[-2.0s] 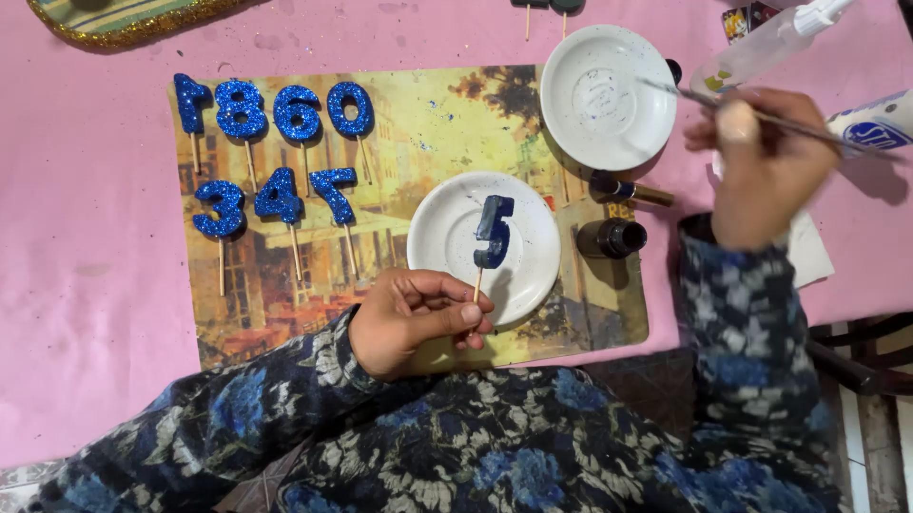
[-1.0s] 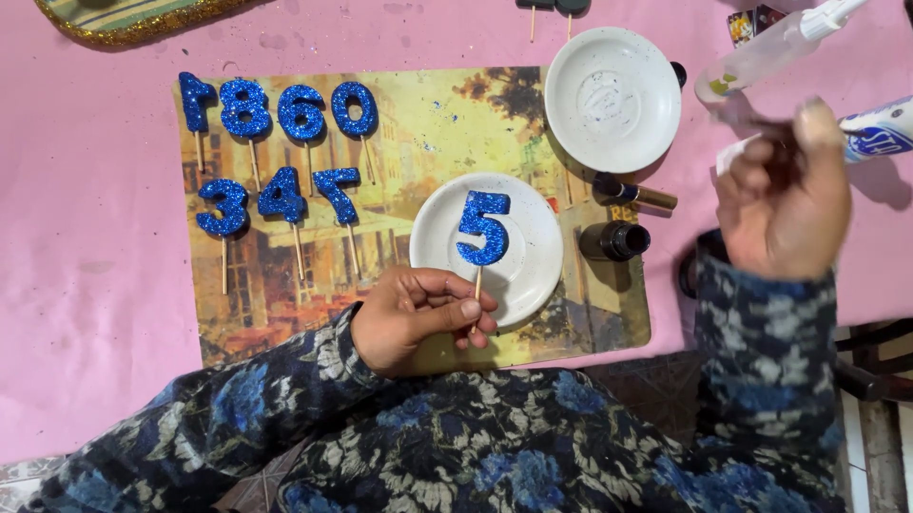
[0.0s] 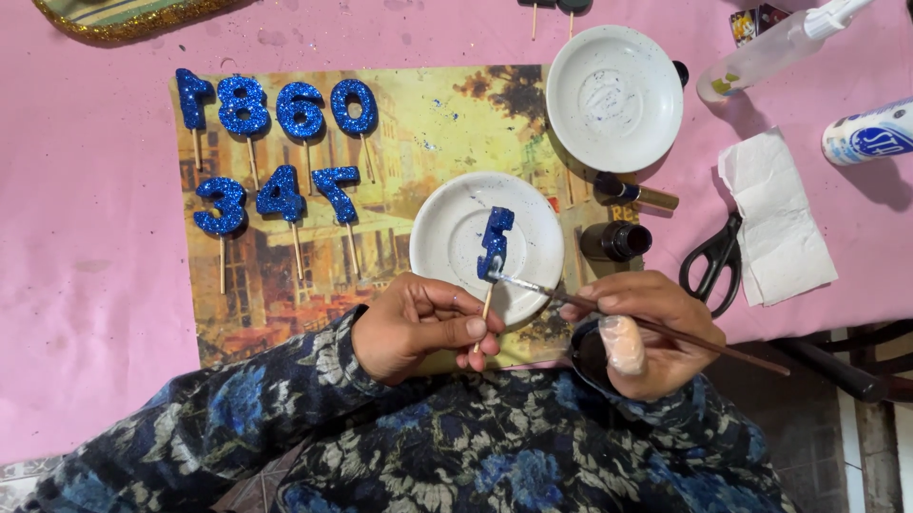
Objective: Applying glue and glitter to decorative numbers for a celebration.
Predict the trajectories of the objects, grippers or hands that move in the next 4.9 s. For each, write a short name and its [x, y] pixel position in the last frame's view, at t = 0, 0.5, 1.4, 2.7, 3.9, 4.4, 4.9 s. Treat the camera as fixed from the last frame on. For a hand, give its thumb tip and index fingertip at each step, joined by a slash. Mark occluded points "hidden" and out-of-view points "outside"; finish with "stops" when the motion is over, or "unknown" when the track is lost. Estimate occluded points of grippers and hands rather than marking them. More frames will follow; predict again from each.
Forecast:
thin brown paintbrush: [642, 323] [647, 317] [624, 326] [784, 173] [606, 333] [596, 346] [604, 341]
left hand: [490, 332]/[500, 326] [489, 333]/[499, 328] [482, 330]/[494, 327] [480, 310]/[487, 291] [480, 321]/[490, 310] stops
right hand: [607, 340]/[600, 305] [606, 328]/[602, 303] [587, 328]/[592, 309] [767, 158]/[747, 169] [572, 323]/[566, 320] [561, 336]/[550, 331] [577, 341]/[569, 315]

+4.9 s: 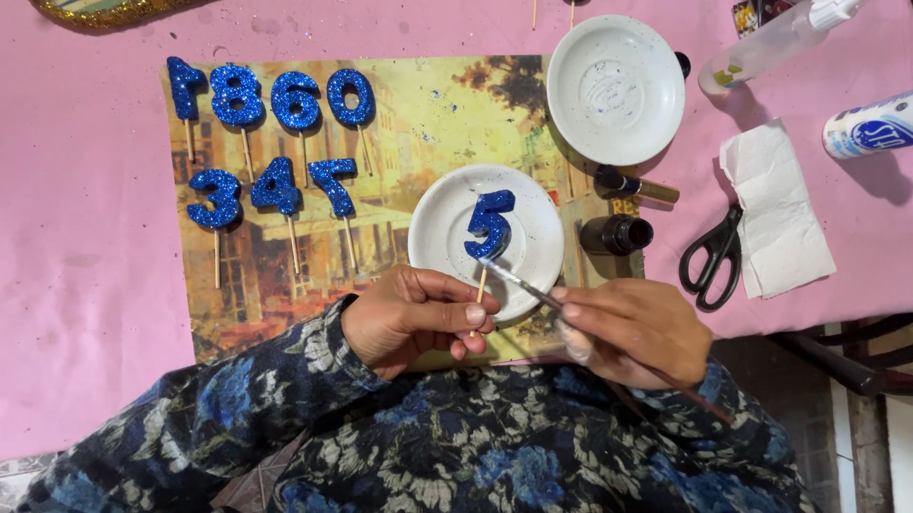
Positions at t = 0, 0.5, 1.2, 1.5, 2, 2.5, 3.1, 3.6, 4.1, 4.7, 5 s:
thin brown paintbrush: [606, 339] [631, 333] [620, 334] [617, 339] [607, 346] [626, 343] [616, 338] [767, 168] [703, 117] [671, 307] [627, 314]
right hand: [579, 338]/[571, 312] [591, 334]/[584, 302] [585, 330]/[581, 307] [576, 330]/[569, 310] [565, 333]/[558, 319] [580, 334]/[574, 308] [575, 334]/[569, 315] [703, 192]/[708, 186] [661, 108]/[664, 101] [634, 326]/[636, 286] [584, 310]/[585, 299]

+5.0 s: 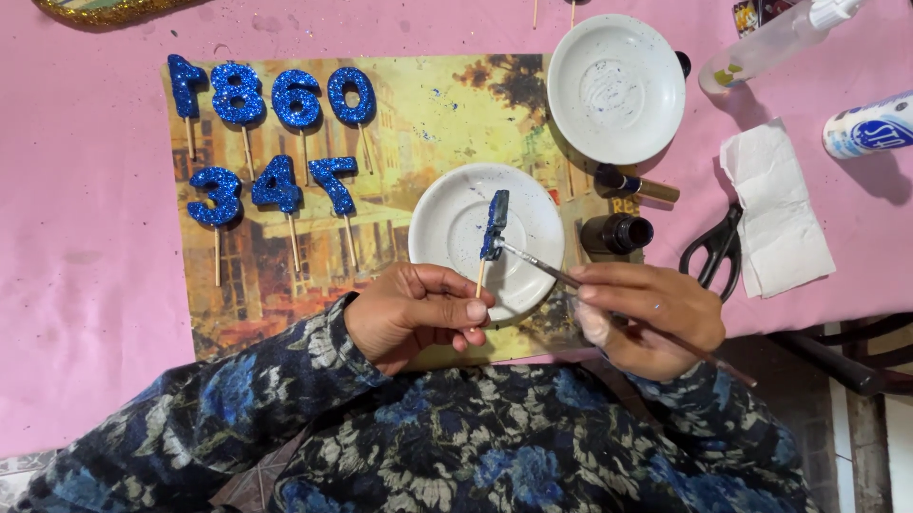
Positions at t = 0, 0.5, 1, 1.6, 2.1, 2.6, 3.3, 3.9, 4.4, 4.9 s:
thin brown paintbrush: [628, 312] [623, 323] [631, 320] [630, 328] [619, 340] [628, 338] [632, 327] [620, 336] [626, 333] [794, 141]
right hand: [585, 308]/[586, 298] [581, 321]/[573, 318] [586, 320]/[583, 301] [578, 326]/[575, 308] [569, 326]/[562, 321] [575, 323]/[571, 318] [576, 321]/[575, 299] [569, 327]/[564, 312] [572, 321]/[570, 306] [747, 130]/[739, 127]

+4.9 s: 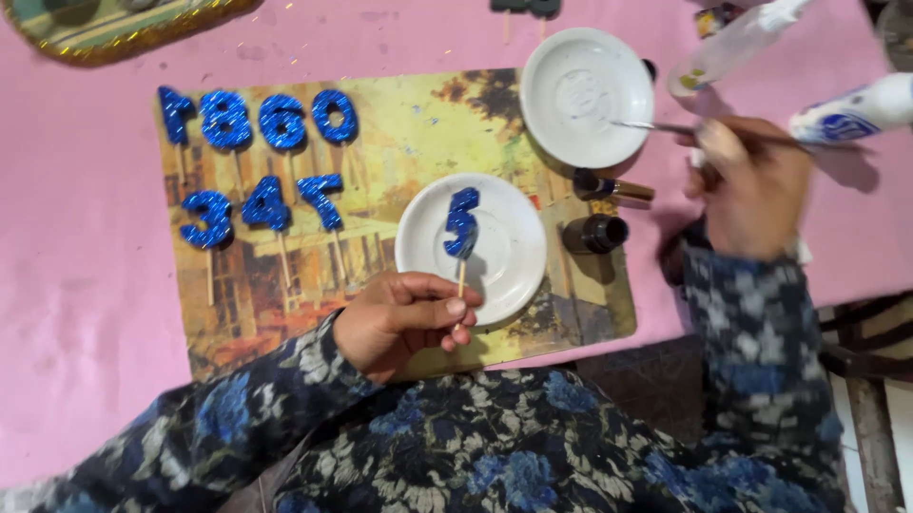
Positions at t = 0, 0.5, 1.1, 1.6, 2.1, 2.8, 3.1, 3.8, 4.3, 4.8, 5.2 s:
blue glitter number 5 candle on a stick: [461, 228] [460, 224] [466, 223] [466, 226] [477, 251] [480, 252] [486, 258] [479, 258] stops
thin brown paintbrush: [739, 137] [690, 107] [631, 127] stops
dark brown glitter bottle: [593, 234] [593, 234] [593, 234] [597, 226] [561, 269] [524, 267] [540, 259] [548, 256] [555, 252] [545, 248] [540, 247]
left hand: [461, 315]/[478, 302] [461, 309]/[475, 295] [465, 302]/[473, 285] [468, 306]/[473, 296] [476, 328]/[483, 321] stops
right hand: [706, 131]/[700, 127] [714, 96]/[694, 94] [771, 170]/[783, 141] [565, 239]/[594, 188] [547, 312]/[578, 231] [519, 309]/[549, 230] [529, 300]/[557, 232] [544, 299]/[553, 238] [559, 299]/[544, 241] [548, 285]/[549, 226] [544, 280]/[544, 223]

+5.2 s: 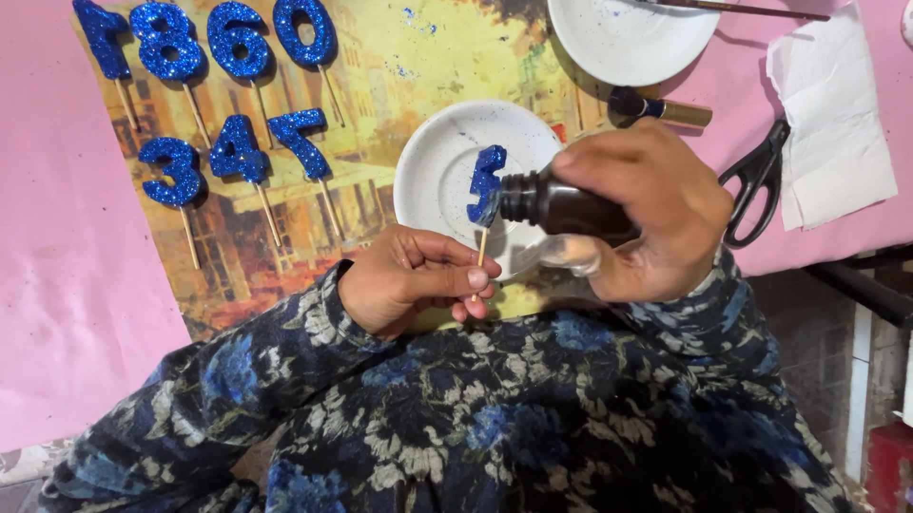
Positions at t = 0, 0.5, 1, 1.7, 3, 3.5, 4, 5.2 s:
blue glitter number 5 candle on a stick: [486, 191] [486, 193] [488, 191] [484, 189] [490, 195] [490, 192] [491, 194] [509, 196]
dark brown glitter bottle: [571, 202] [579, 179] [582, 200] [574, 201] [576, 186] [572, 206] [569, 208] [572, 222]
right hand: [572, 244]/[577, 163] [596, 214]/[594, 133] [590, 243]/[593, 141] [580, 233]/[568, 159] [607, 216]/[585, 135] [583, 242]/[579, 160] [588, 237]/[582, 165] [588, 261]/[566, 183]

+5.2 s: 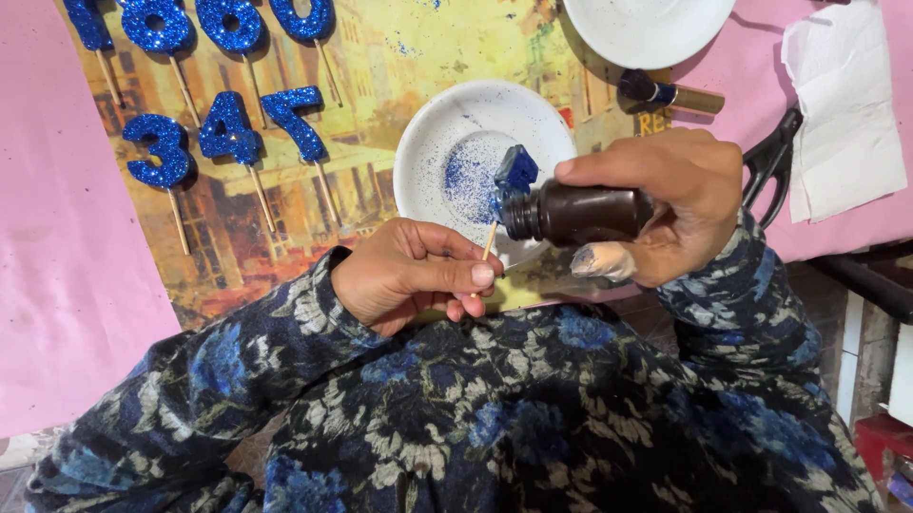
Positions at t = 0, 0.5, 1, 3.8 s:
dark brown glitter bottle: [578, 212] [584, 208] [570, 221] [607, 203]
right hand: [594, 253]/[572, 172] [611, 256]/[592, 166] [583, 273]/[582, 177] [629, 235]/[625, 169]

